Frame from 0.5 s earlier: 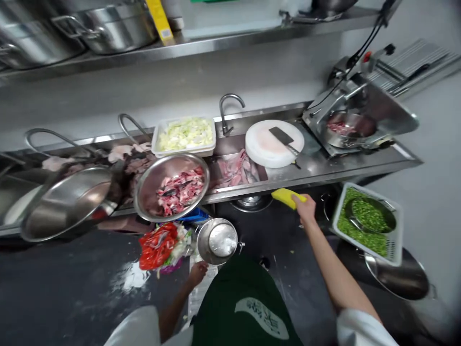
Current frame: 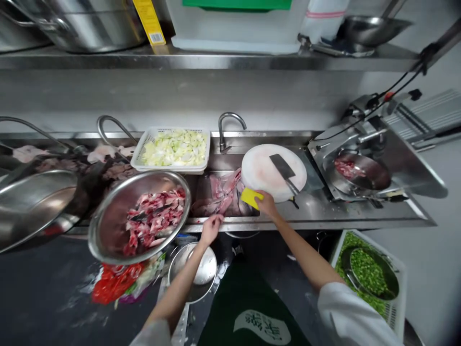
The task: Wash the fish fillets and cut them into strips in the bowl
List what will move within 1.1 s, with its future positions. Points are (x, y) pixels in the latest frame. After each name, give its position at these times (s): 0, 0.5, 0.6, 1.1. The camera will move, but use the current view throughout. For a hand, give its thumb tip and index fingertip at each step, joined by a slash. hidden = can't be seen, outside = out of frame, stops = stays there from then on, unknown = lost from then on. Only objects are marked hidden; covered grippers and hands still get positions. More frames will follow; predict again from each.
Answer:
yellow sponge: (251, 198) (260, 173) stops
curved steel faucet: (228, 115) (228, 115) (228, 115) (220, 127)
right hand: (256, 195)/(253, 191) (260, 182)/(259, 172) stops

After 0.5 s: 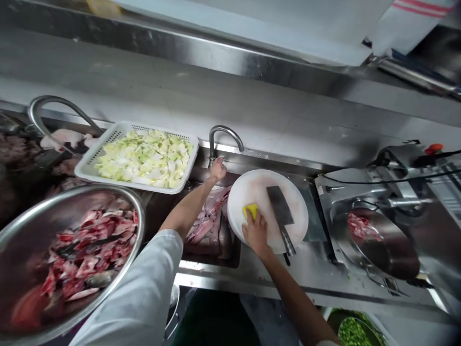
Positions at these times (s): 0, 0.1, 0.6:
curved steel faucet: (222, 130) (222, 133) (209, 144)

